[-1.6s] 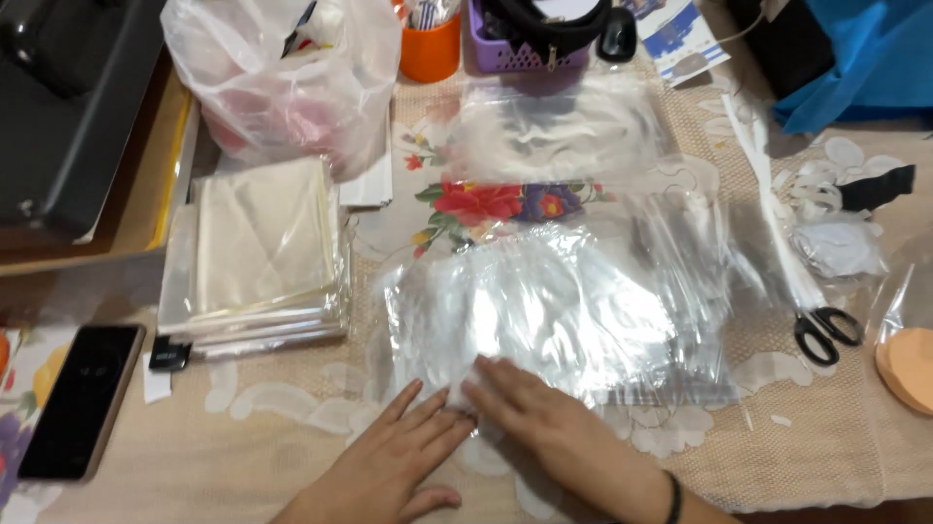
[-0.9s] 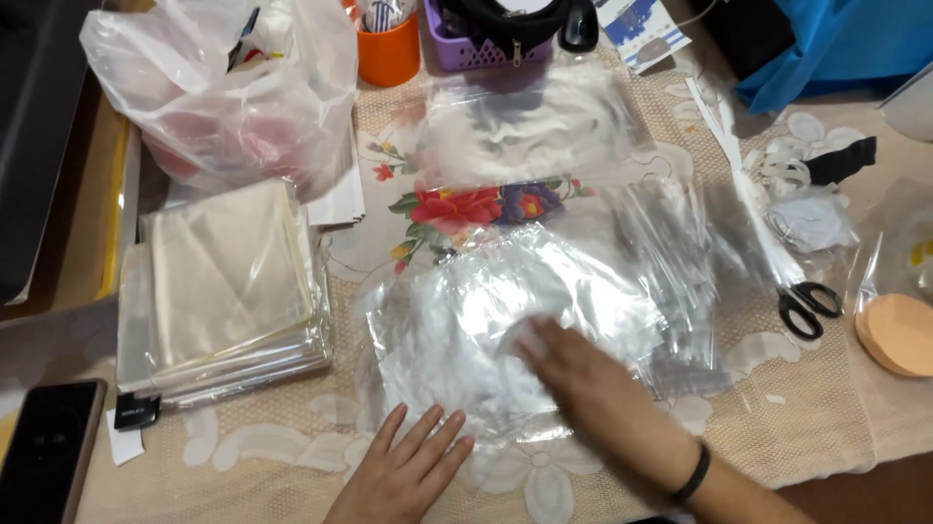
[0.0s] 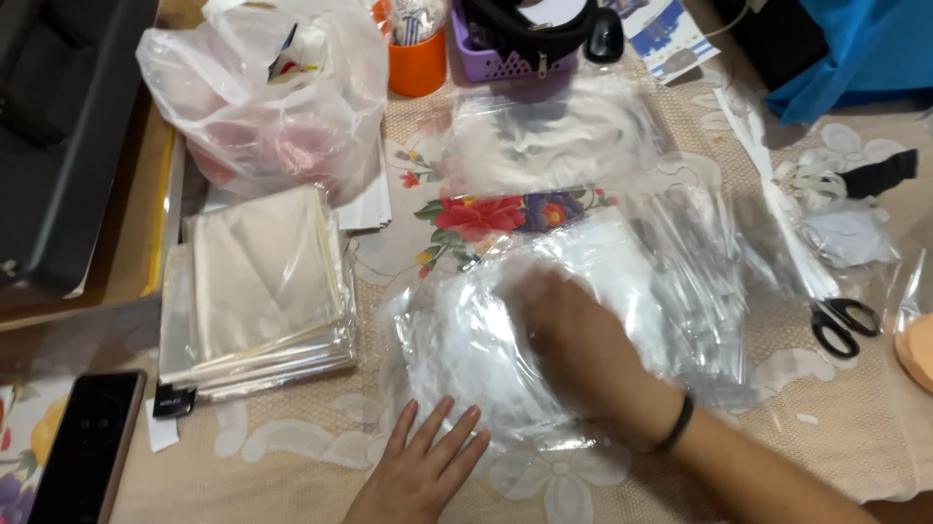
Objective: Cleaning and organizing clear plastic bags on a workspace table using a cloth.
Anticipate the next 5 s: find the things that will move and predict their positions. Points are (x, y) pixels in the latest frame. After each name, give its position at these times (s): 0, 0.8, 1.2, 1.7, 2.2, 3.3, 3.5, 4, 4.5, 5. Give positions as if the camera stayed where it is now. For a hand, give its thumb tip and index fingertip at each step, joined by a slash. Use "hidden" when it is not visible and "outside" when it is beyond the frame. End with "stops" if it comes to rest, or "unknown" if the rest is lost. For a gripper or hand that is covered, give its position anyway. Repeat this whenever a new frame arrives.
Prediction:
small white cloth: (515, 284) (497, 306) (533, 325) (581, 352) (635, 381) (741, 144) (768, 158) (720, 175) (523, 173) (670, 121)
clear plastic bag: (503, 346) (503, 346) (503, 346) (503, 346) (503, 346) (592, 218) (570, 145) (561, 143) stops
left hand: (463, 476)/(485, 435) (540, 332)/(523, 265) (577, 317)/(555, 292) (585, 324)/(553, 294) (524, 481)/(529, 393) (510, 174)/(514, 161) (485, 107)/(480, 90) (481, 123)/(439, 77) (495, 157)/(493, 148) (498, 174)/(497, 150)
right hand: (548, 325)/(508, 291) (535, 354)/(492, 323) (492, 357)/(493, 359) (562, 411)/(526, 356) (690, 447)/(624, 395) (743, 186)/(756, 145) (760, 191)/(780, 154) (727, 209)/(739, 165) (535, 191)/(517, 162) (670, 141)/(664, 140)

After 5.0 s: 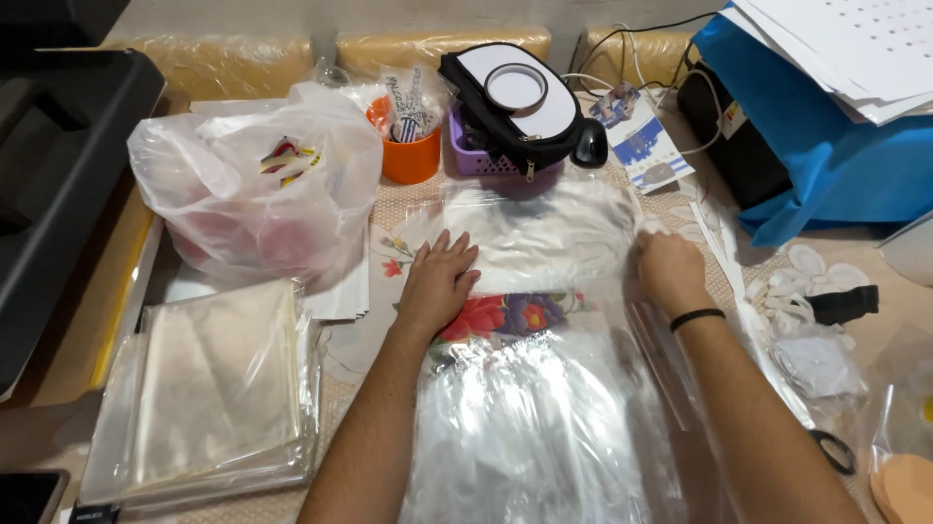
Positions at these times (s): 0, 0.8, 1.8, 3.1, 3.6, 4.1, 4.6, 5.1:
small white cloth: (646, 230) (535, 239) (553, 260) outside outside (528, 406) (559, 351) (592, 493)
left hand: (478, 272)/(478, 247) (473, 269)/(457, 218) (464, 273)/(441, 215) outside outside outside outside outside
right hand: (646, 249)/(641, 246) (544, 267)/(541, 227) (562, 292)/(553, 286) outside outside (548, 440)/(524, 387) (612, 410)/(555, 367) outside/(613, 510)

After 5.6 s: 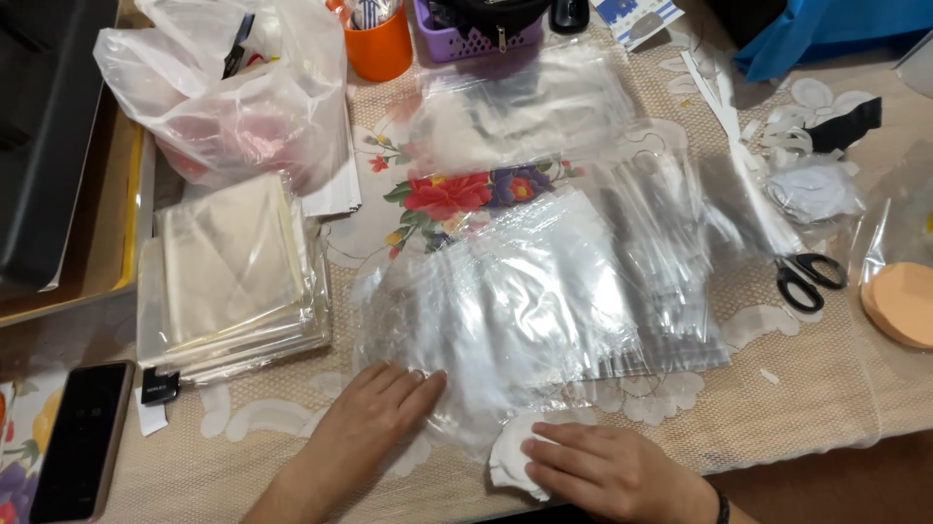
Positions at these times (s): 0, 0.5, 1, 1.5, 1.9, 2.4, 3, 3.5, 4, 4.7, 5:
small white cloth: (519, 451) (622, 368) (612, 378) (623, 329) (503, 297) (468, 383) (413, 517) (731, 399) (655, 334) (742, 230) (753, 226)
clear plastic bag: (474, 335) (474, 335) (491, 337) (502, 327) (492, 327) (507, 331) (507, 337) (541, 318) (496, 252) (540, 288) (542, 253)
left hand: (403, 412)/(441, 378) (510, 338)/(497, 276) (487, 296)/(487, 252) (471, 259)/(470, 240) (552, 258)/(551, 222) (548, 267)/(566, 224) (553, 262)/(570, 228) (583, 144)/(604, 160) (396, 107)/(352, 144) (430, 243)/(386, 159) (402, 215)/(400, 183)
right hand: (558, 484)/(530, 469) (657, 342)/(629, 336) (649, 352)/(625, 341) (628, 341)/(624, 329) (531, 306)/(502, 297) outside outside (707, 364)/(680, 330) (627, 284)/(599, 258) (692, 210)/(688, 198) (709, 213)/(704, 198)

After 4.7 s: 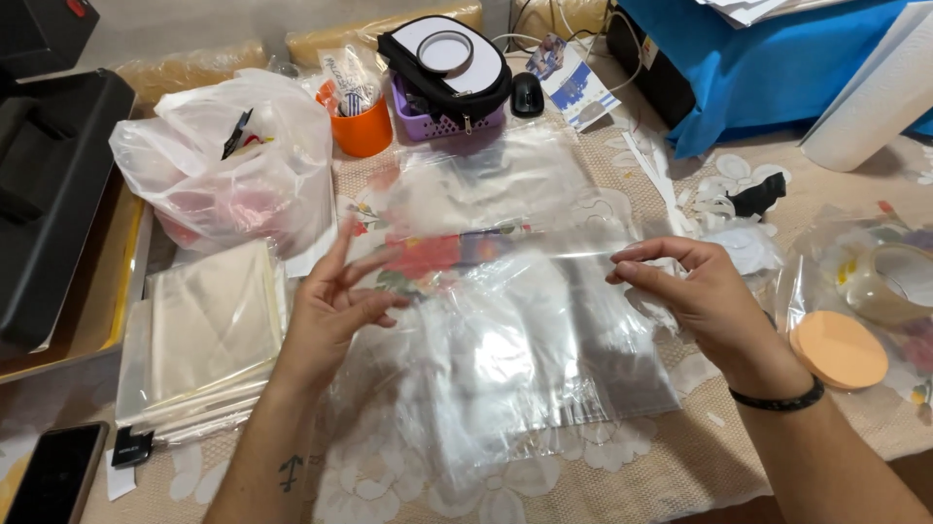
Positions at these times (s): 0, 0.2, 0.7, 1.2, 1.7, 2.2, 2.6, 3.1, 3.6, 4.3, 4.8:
small white cloth: (659, 288) (663, 285) (636, 306) (467, 461) (494, 336) (508, 411) (645, 378) (603, 462) (644, 265) (587, 173) (576, 155)
clear plastic bag: (488, 342) (485, 311) (468, 409) (447, 411) (447, 411) (447, 411) (467, 406) (483, 400) (505, 282) (495, 183) (488, 182)
left hand: (393, 303)/(355, 231) (365, 279)/(363, 252) outside outside/(487, 506) outside/(489, 508) outside/(484, 505) outside/(450, 518) (365, 355)/(382, 349) (377, 260)/(387, 259) (430, 184)/(401, 168) (439, 214)/(434, 189)
right hand: (617, 272)/(615, 260) (628, 274)/(623, 262) (612, 308)/(623, 270) (483, 490)/(460, 462) (496, 345)/(479, 331) (523, 426)/(507, 417) (673, 401)/(636, 368) (570, 490)/(555, 434) (590, 268)/(602, 261) (559, 174)/(591, 167) (447, 214)/(425, 185)

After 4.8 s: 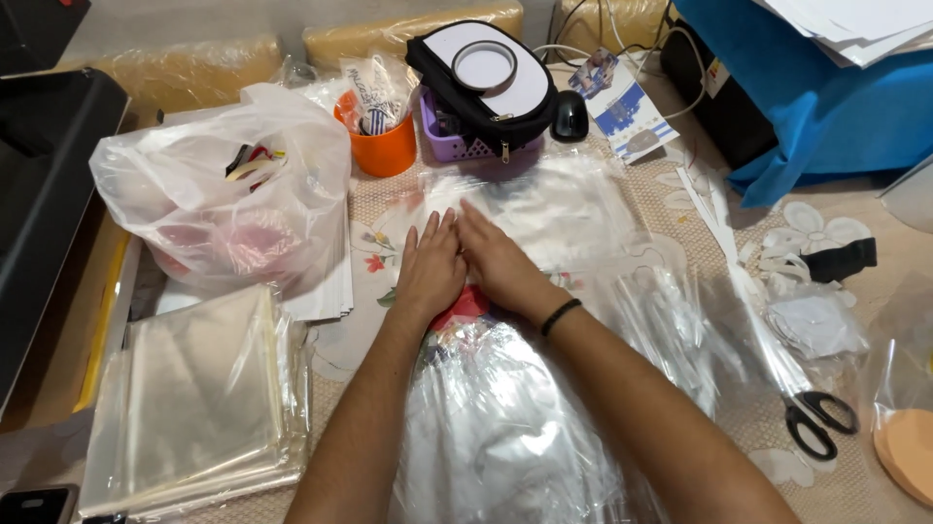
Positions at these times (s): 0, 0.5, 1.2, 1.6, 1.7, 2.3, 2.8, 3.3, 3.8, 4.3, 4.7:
small white cloth: (626, 194) (614, 174) (602, 169) (623, 210) (629, 223) (684, 332) outside (482, 493) (479, 442) (494, 413) (477, 416)
left hand: (466, 251)/(461, 220) (469, 249)/(462, 220) (463, 244)/(454, 211) (436, 260)/(412, 205) (436, 259)/(411, 204) (492, 496)/(501, 460) outside outside outside/(433, 521) outside/(443, 444) (571, 400)/(562, 377)
right hand: (476, 254)/(453, 219) (599, 191)/(599, 172) (603, 209)/(591, 169) (465, 248)/(445, 200) (462, 264)/(438, 220) (733, 393)/(704, 340) outside outside/(442, 504) (505, 489)/(474, 441) (519, 445)/(503, 394) (408, 509)/(393, 453)

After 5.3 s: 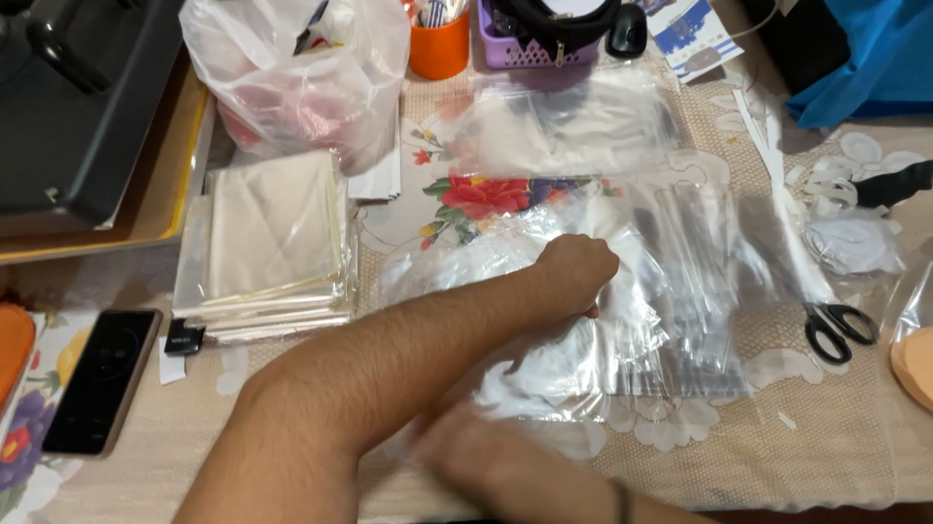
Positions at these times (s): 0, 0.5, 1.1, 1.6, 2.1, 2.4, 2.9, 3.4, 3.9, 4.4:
small white cloth: hidden hidden hidden (621, 254) (635, 261) (634, 269) (656, 244) (625, 257) (624, 253) (627, 282)
clear plastic bag: (513, 338) (513, 338) (534, 326) (542, 321) (544, 321) (535, 315) (558, 315) (563, 321) (568, 319) (559, 310)
left hand: (582, 311)/(583, 291) (561, 310)/(543, 255) (505, 295)/(504, 260) (549, 261)/(545, 234) (538, 229)/(541, 229) (525, 223)/(533, 228) (541, 240)/(539, 232) (558, 237)/(553, 226) (564, 250)/(557, 255) (512, 310)/(515, 283)
right hand: (453, 441)/(423, 426) (556, 447)/(513, 408) (585, 278)/(596, 250) (601, 252)/(603, 252) (609, 249)/(603, 245) (608, 258)/(607, 260) (635, 236)/(638, 217) (597, 252)/(609, 236) (609, 241)/(604, 241) (619, 238)/(622, 231)

